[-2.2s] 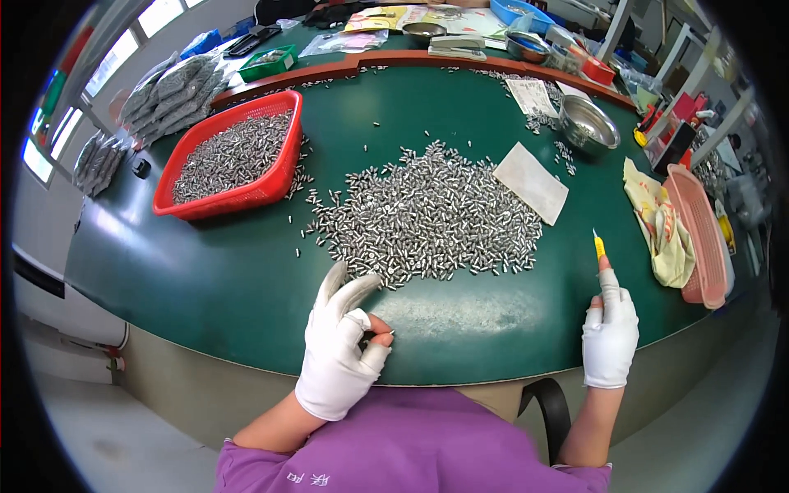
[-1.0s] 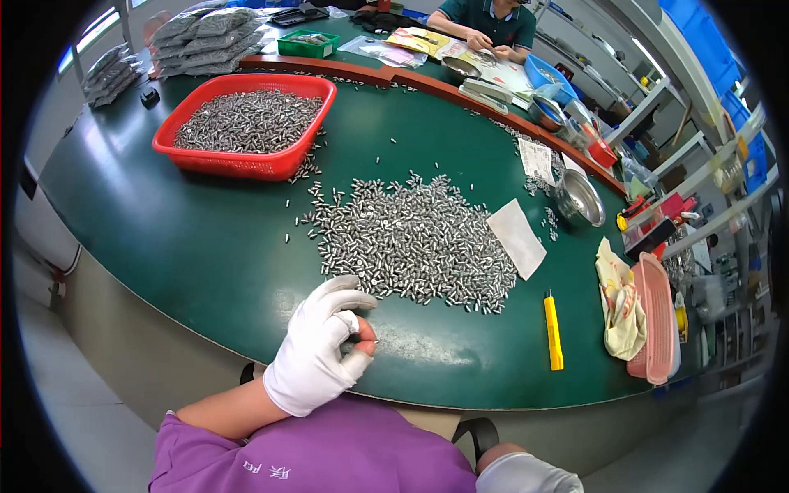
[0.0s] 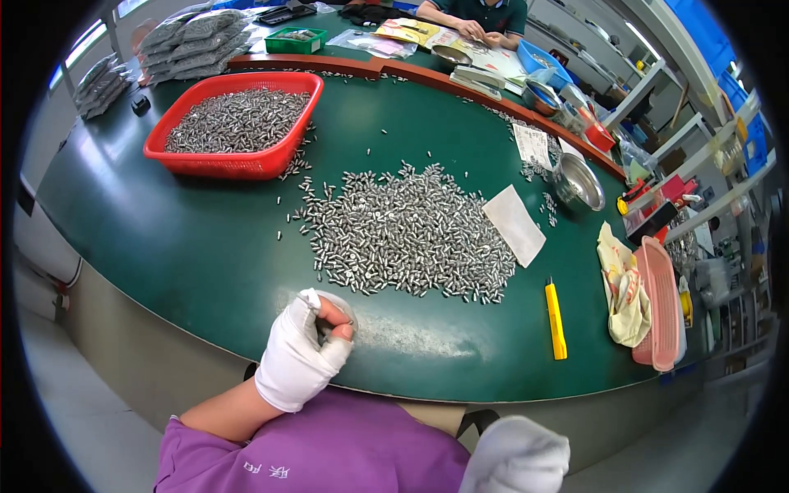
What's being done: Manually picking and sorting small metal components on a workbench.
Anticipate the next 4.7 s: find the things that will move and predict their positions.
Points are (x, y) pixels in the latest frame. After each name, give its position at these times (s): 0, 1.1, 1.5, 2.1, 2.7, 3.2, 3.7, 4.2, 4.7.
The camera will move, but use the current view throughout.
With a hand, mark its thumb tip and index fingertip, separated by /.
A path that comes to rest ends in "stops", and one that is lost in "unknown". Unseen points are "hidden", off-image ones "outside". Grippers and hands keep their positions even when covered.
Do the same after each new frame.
yellow utility knife: (556, 320) (556, 320) (556, 320) (556, 320) (556, 320) (556, 320) (556, 320) (548, 310) (452, 392)
left hand: (341, 332)/(333, 323) (386, 320)/(384, 318) (375, 309)/(380, 316) (372, 312)/(376, 303) (376, 311)/(379, 316) (373, 302)/(376, 311) (372, 308)/(375, 313) (345, 337)/(343, 331) (342, 341)/(342, 336)
right hand: outside/(468, 491) (395, 325)/(395, 306) (396, 327)/(397, 313) (410, 306)/(407, 298) (395, 322)/(397, 307) (414, 292)/(411, 280) (396, 316)/(397, 300) (544, 321)/(563, 301) (444, 417)/(463, 371)

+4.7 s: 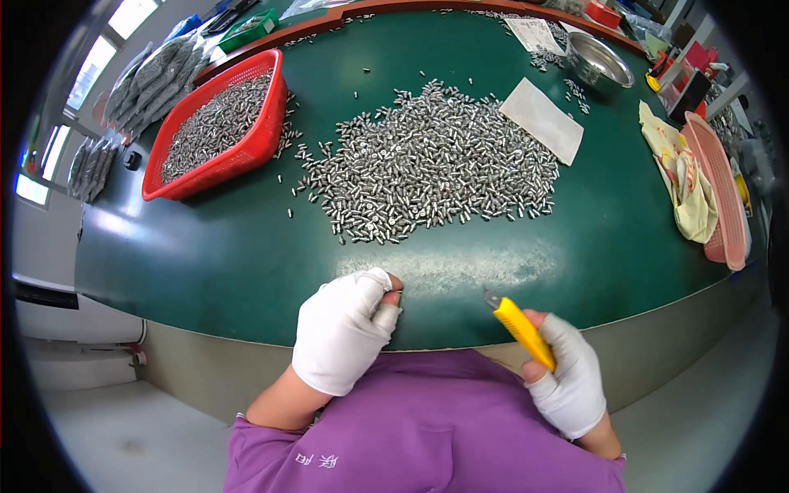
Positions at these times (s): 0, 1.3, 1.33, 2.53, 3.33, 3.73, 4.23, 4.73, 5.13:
yellow utility knife: (525, 333) (451, 309) (479, 280) (609, 194) stops
left hand: (395, 297)/(392, 292) (378, 305)/(372, 302) (375, 301)/(368, 299) (336, 250)/(357, 248) (366, 247)/(388, 248) (372, 253)/(391, 252) (422, 264)/(421, 263) (421, 267)/(419, 264) (423, 269)/(420, 270)
right hand: (519, 364)/(535, 305) (490, 348)/(464, 292) (513, 327)/(496, 268) (467, 237)/(447, 211) (464, 242)/(454, 232) (464, 237)/(464, 227) (434, 273)/(434, 253) (435, 275)/(439, 257) (435, 281)/(442, 260)

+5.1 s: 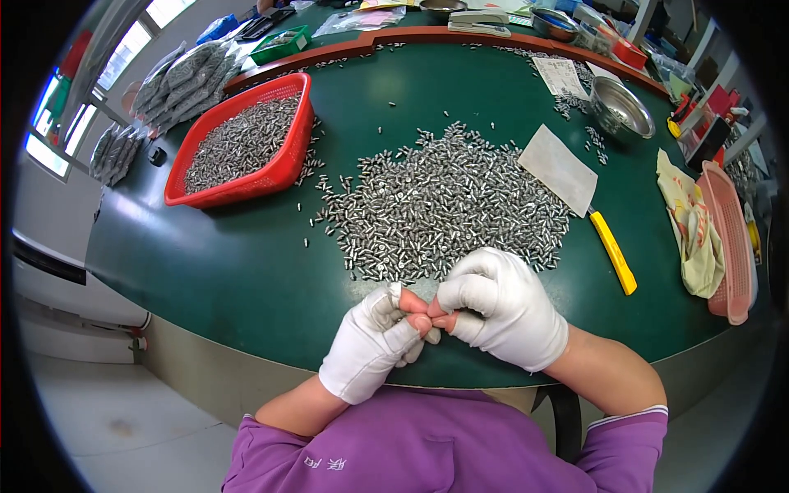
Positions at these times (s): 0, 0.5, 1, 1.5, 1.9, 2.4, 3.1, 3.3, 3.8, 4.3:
yellow utility knife: (613, 251) (613, 251) (613, 251) (613, 251) (613, 251) (613, 251) (610, 245) (609, 243) (534, 362) (433, 362)
small metal component: hidden hidden hidden hidden hidden hidden (388, 321) (399, 339) stops
left hand: (425, 313)/(422, 313) (388, 292)/(411, 283) (425, 305)/(430, 296) (418, 304)/(421, 306) (418, 303)/(421, 303) (284, 182)/(302, 194) (373, 319)/(368, 313) (389, 344)/(387, 334) (390, 344)/(390, 332) (387, 343)/(378, 338)
right hand: (435, 325)/(443, 307) (463, 282)/(454, 278) (440, 309)/(446, 294) (440, 315)/(438, 299) (442, 311)/(442, 298) (455, 284)/(454, 277) (565, 195)/(568, 176) (610, 250)/(623, 227) (546, 395)/(542, 347) (455, 412)/(436, 360)

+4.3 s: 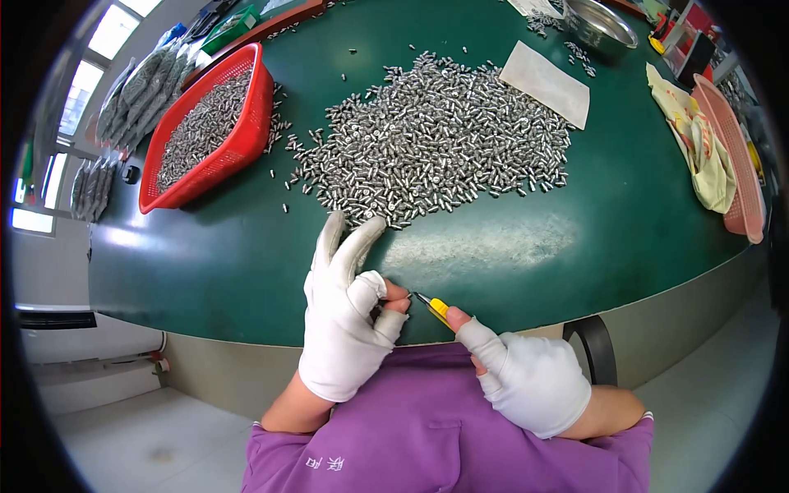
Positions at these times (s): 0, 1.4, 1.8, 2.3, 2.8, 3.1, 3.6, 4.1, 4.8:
yellow utility knife: (446, 314) (618, 165) stops
left hand: (392, 302)/(379, 297) (398, 270)/(392, 252) (380, 266)/(379, 253) (421, 246)/(422, 237) (415, 244)/(415, 242) (420, 249)/(418, 249) (417, 243)/(429, 249) (392, 239)/(411, 231) (423, 264)/(434, 201)
right hand: (481, 366)/(449, 311) (576, 205)/(567, 175) (457, 206)/(461, 198) (435, 247)/(430, 228) (437, 248)/(440, 231) (438, 250)/(446, 232) (451, 212)/(452, 197) (448, 219)/(446, 206) (435, 251)/(434, 224)

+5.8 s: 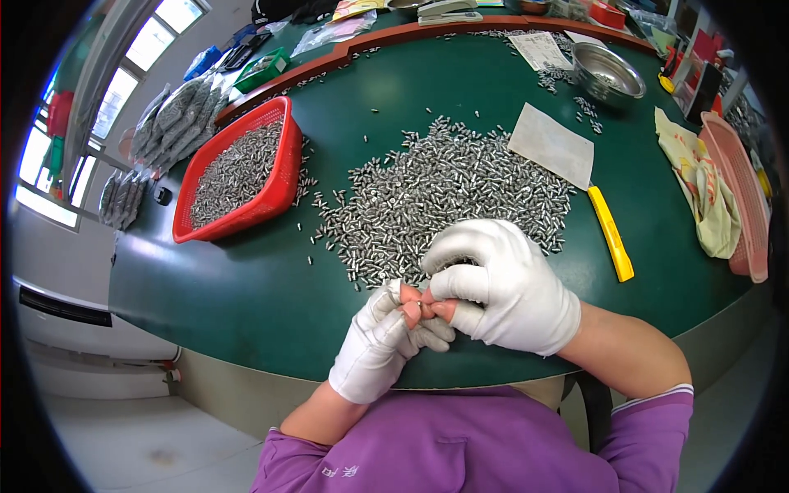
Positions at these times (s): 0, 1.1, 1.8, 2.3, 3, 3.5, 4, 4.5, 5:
yellow utility knife: (611, 230) (611, 230) (611, 230) (611, 230) (611, 230) (611, 230) (615, 222) (528, 366) (464, 360)
small metal component: hidden hidden hidden hidden (416, 297) (416, 305) (420, 329) stops
left hand: (409, 306)/(420, 301) (424, 307)/(431, 292) (426, 311)/(424, 304) (419, 305)/(424, 305) (408, 296)/(418, 304) (412, 308)/(411, 302) (414, 334)/(406, 326) (415, 337)/(412, 329) (409, 340)/(405, 334)
right hand: (443, 304)/(444, 290) (435, 309)/(439, 289) (440, 307)/(441, 290) (448, 283)/(450, 269) (453, 277)/(450, 269) (491, 214)/(481, 196) (620, 241)/(631, 217) (528, 393)/(541, 338) (490, 398)/(475, 351)

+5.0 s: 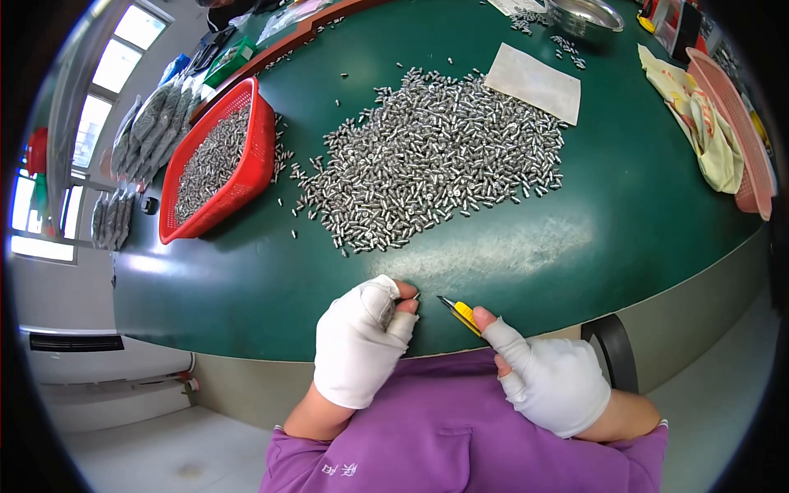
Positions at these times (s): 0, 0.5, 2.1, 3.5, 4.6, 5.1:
yellow utility knife: (471, 320) (453, 321) (615, 200) stops
left hand: (409, 306)/(403, 299) (410, 308)/(403, 305) (377, 266)/(401, 252) (393, 271)/(404, 256) (407, 263)/(415, 261) (394, 269)/(407, 269)
right hand: (504, 360)/(481, 309) (495, 369)/(458, 315) (478, 212)/(472, 206) (463, 203)/(457, 195) (439, 268)/(430, 249) (455, 211)/(445, 194)

